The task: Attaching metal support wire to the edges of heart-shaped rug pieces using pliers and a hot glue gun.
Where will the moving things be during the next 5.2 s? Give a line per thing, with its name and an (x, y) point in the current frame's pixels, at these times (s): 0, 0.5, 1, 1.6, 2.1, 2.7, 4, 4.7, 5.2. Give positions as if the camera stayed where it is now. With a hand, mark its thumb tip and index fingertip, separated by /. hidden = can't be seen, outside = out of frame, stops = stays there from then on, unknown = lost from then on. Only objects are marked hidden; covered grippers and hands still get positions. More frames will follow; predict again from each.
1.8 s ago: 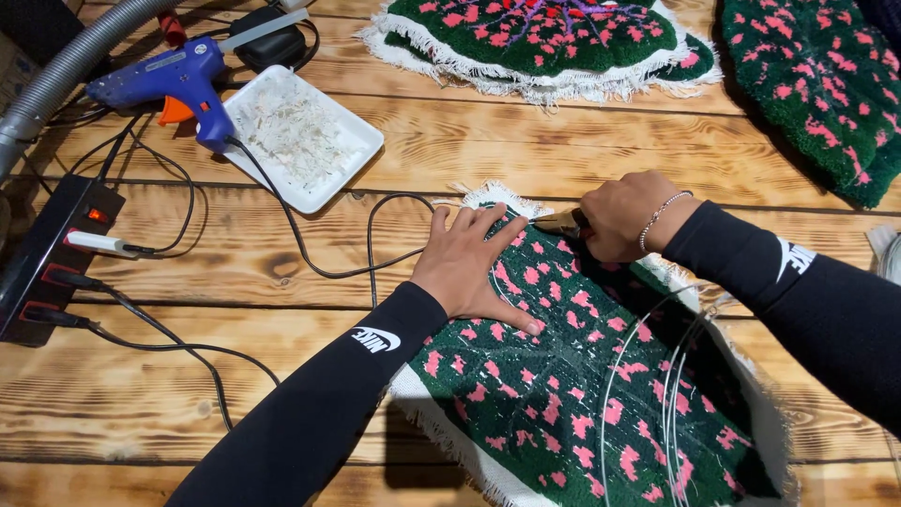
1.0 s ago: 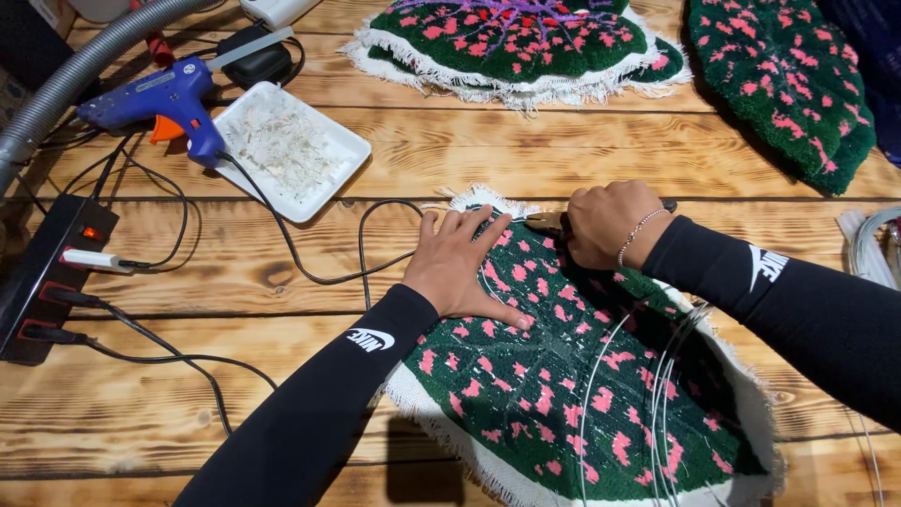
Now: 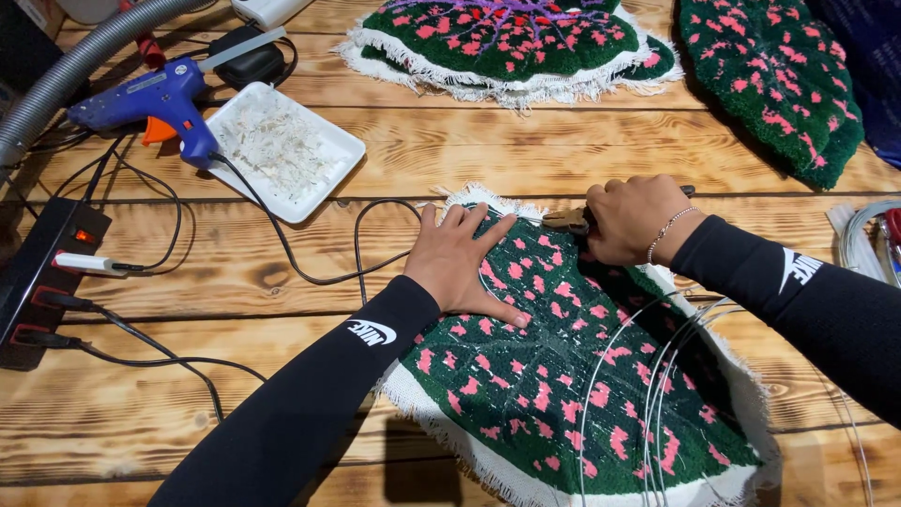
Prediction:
red-handled pliers: (579, 221) (569, 232) (563, 244) (562, 248) (566, 246) (564, 242) (585, 235) (581, 230) (584, 237)
loosely looped silver wire: (657, 366) (668, 378) (672, 380) (670, 381) (666, 378) (668, 376) (667, 366) (662, 348) (661, 352)
left hand: (518, 332)/(508, 214) (519, 332)/(513, 217) (520, 335)/(514, 220) (522, 332)/(515, 218) (518, 335)/(514, 220) (520, 337)/(516, 220) (518, 335)/(521, 222) (516, 333)/(530, 229) (517, 331)/(510, 218)
right hand: (593, 238)/(614, 213) (581, 252)/(610, 248) (561, 261)/(607, 284) (551, 268)/(589, 281) (586, 282)/(613, 272) (599, 270)/(606, 252) (609, 246)/(596, 219) (603, 243)/(589, 214) (603, 248)/(594, 223)

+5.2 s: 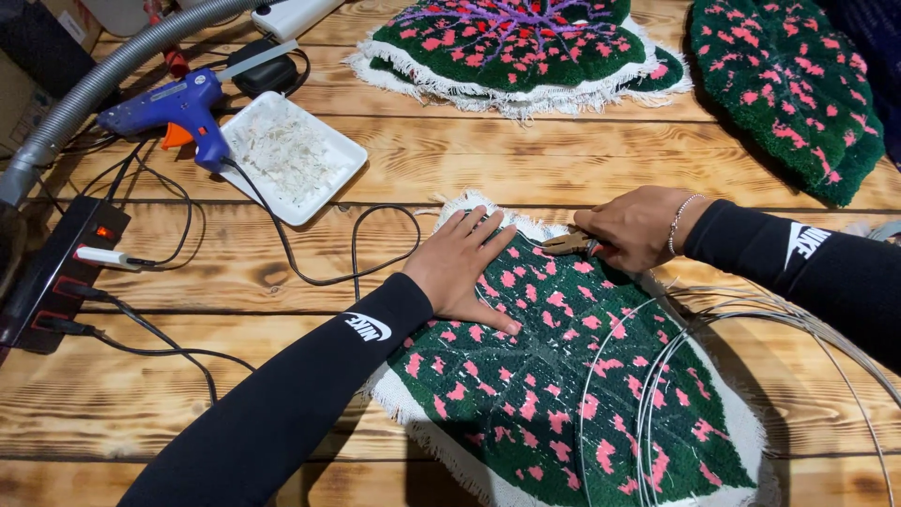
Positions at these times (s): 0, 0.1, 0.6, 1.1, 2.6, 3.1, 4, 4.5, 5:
loosely looped silver wire: (659, 361) (656, 361) (657, 362) (656, 363) (651, 334) (648, 329) (663, 367) (659, 370) (671, 381)
left hand: (512, 336)/(508, 225) (511, 337)/(509, 225) (512, 338)/(524, 228) (510, 339)/(522, 228) (512, 339)/(522, 229) (509, 340)/(527, 234) stops
right hand: (601, 255)/(593, 230) (603, 260)/(592, 234) (601, 263)/(587, 231) (605, 269)/(592, 231) (587, 243)/(577, 213) (604, 243)/(593, 211) (604, 266)/(629, 247) (598, 260)/(605, 231) (588, 276)/(611, 265)

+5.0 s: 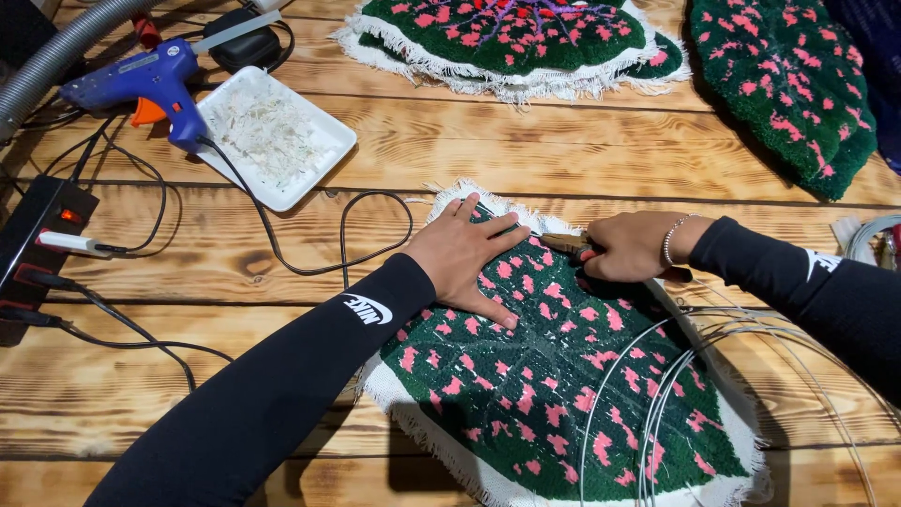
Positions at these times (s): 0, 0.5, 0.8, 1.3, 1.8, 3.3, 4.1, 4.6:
red-handled pliers: (580, 246) (610, 242) (619, 231) (611, 234) (602, 241) (588, 222) (590, 236) (586, 225)
loosely looped silver wire: (667, 375) (664, 372) (663, 373) (668, 373) (667, 371) (649, 331) (649, 326) (629, 307)
right hand: (588, 268)/(611, 257) (626, 266)/(637, 235) (644, 248)/(627, 209) (639, 235)/(623, 215) (623, 279)/(618, 227) (622, 243)/(600, 207) (612, 251)/(616, 226) (607, 240)/(591, 212)

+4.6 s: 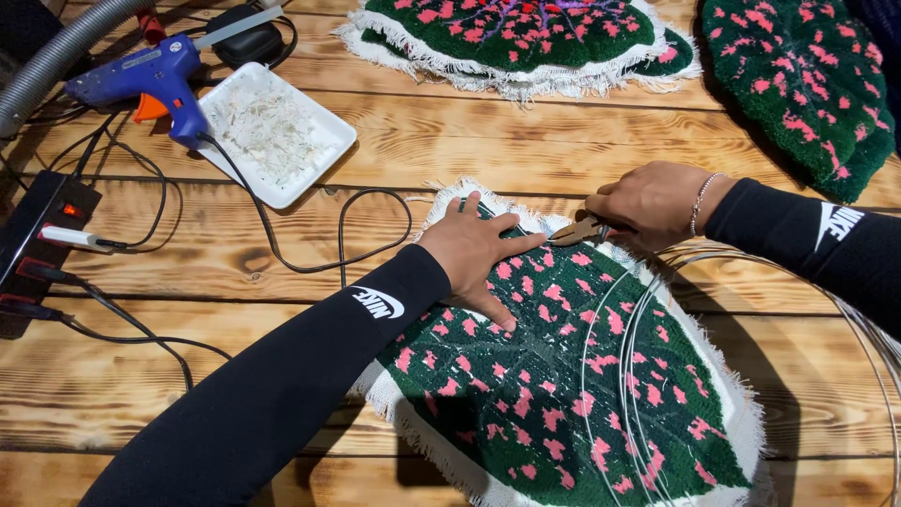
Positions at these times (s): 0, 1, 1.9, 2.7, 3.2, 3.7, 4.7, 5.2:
red-handled pliers: (591, 227) (601, 227) (621, 227) (620, 233) (620, 240) (614, 235) (611, 248) (622, 252)
loosely looped silver wire: (633, 310) (633, 308) (633, 314) (658, 346) (655, 354) (658, 357) (661, 361) (659, 370)
right hand: (613, 242)/(597, 213) (620, 242)/(606, 203) (655, 245)/(632, 203) (661, 235)/(661, 221) (654, 257)/(666, 242) (626, 247)/(631, 214) (624, 269)/(641, 256) (638, 280)/(660, 253)

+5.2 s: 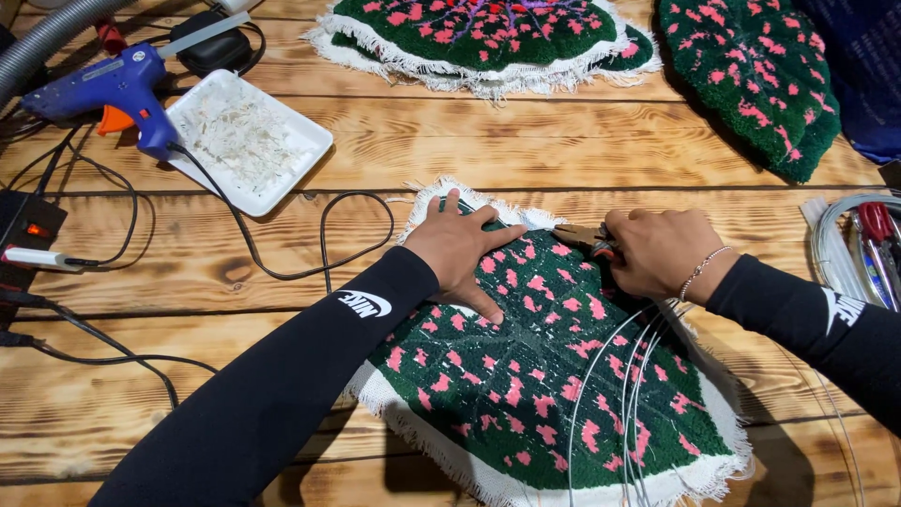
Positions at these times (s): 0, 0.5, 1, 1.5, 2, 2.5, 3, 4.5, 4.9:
red-handled pliers: (595, 239) (591, 250) (590, 254) (609, 246) (598, 252) (599, 255) (597, 255) (614, 251) (617, 246)
left hand: (492, 331)/(523, 229) (495, 331)/(524, 230) (484, 334)/(534, 235) (480, 336)/(537, 233) (475, 337)/(538, 236) (474, 327)/(523, 235) (447, 304)/(484, 219) (467, 330)/(549, 239) (469, 328)/(549, 239)
right hand: (612, 265)/(631, 238) (606, 282)/(624, 268) (603, 284)/(611, 273) (622, 268)/(640, 242) (615, 270)/(629, 249) (617, 274)/(626, 258) (620, 277)/(625, 254) (632, 275)/(631, 241) (646, 272)/(635, 238)

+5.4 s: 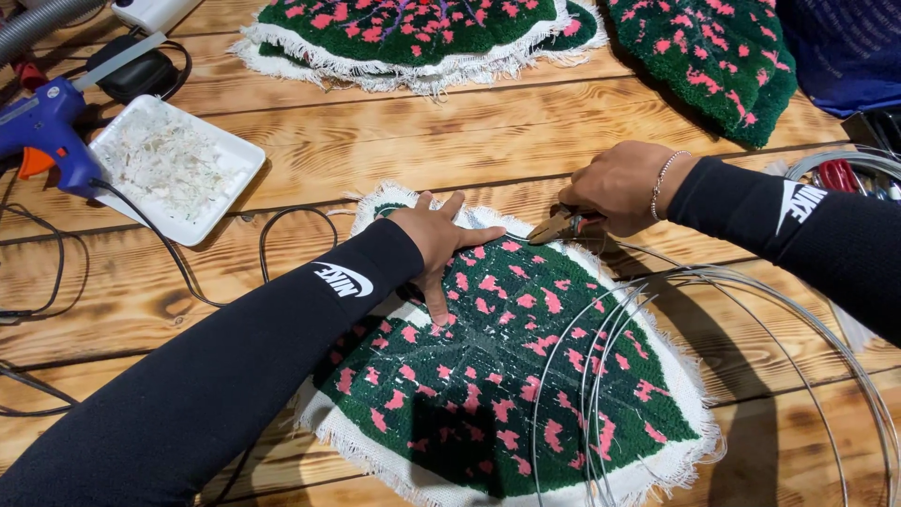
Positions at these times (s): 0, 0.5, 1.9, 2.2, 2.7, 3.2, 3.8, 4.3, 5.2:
red-handled pliers: (570, 224) (612, 234) (572, 242) (568, 245) (566, 253) (573, 263) (606, 252) (605, 256) (615, 269)
loosely looped silver wire: (602, 331) (606, 329) (613, 352) (613, 361) (613, 369) (610, 368) (613, 369) (615, 365) (621, 378)
right hand: (606, 221)/(584, 208) (644, 248)/(618, 217) (584, 261)/(595, 231) (588, 255)/(599, 233) (587, 288)/(608, 262) (583, 290)/(603, 264) (611, 268)/(642, 261) (618, 279)/(628, 243) (629, 291)/(653, 278)

